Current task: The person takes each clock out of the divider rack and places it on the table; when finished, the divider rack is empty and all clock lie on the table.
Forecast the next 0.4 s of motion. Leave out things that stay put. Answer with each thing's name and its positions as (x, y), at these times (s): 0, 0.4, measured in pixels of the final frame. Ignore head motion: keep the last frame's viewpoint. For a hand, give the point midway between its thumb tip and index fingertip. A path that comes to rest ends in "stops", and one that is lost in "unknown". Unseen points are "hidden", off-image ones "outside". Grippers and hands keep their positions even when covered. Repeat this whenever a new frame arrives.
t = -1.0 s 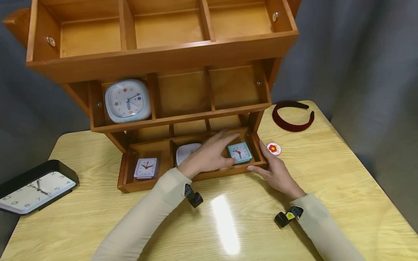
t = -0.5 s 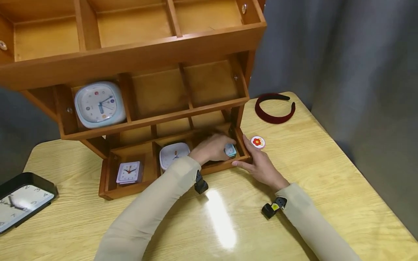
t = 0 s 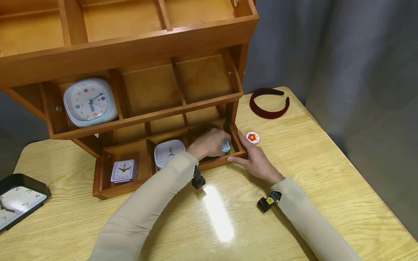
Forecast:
small teal square clock: (221, 147) (213, 140)
left hand: (226, 149) (221, 141)

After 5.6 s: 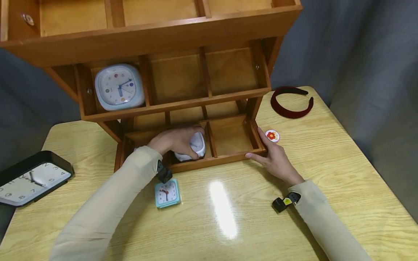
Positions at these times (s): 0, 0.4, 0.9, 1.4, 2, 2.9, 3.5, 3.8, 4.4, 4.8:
white rounded square clock: (190, 146) (196, 143) (225, 174) (236, 184) (242, 186) (243, 182) stops
left hand: (204, 146) (209, 143) (237, 175) (248, 185) (254, 187) (254, 183) (255, 181) (251, 181) (180, 157) (150, 148)

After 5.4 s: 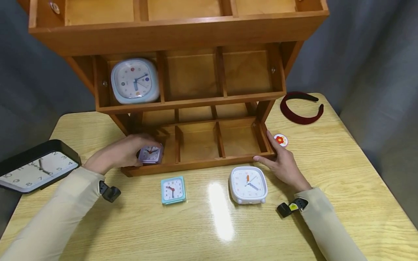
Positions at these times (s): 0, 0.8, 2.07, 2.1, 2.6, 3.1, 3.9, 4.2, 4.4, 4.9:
small lavender square clock: (150, 154) (152, 155) (154, 153) (154, 152) (166, 153) (191, 172) (212, 189) stops
left hand: (155, 155) (160, 156) (163, 153) (164, 153) (175, 155) (200, 175) (221, 192) (220, 191) (218, 190) (222, 190)

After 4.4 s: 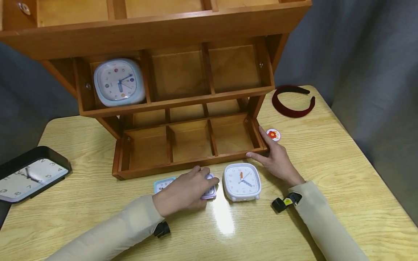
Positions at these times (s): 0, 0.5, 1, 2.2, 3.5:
left hand: (212, 189) (215, 189) (209, 181) (135, 82) (141, 80)

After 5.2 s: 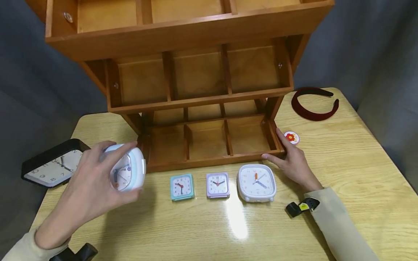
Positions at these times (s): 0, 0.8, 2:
pale blue rounded clock: (122, 169) (137, 192) (147, 193)
left hand: (143, 165) (156, 185) (165, 187)

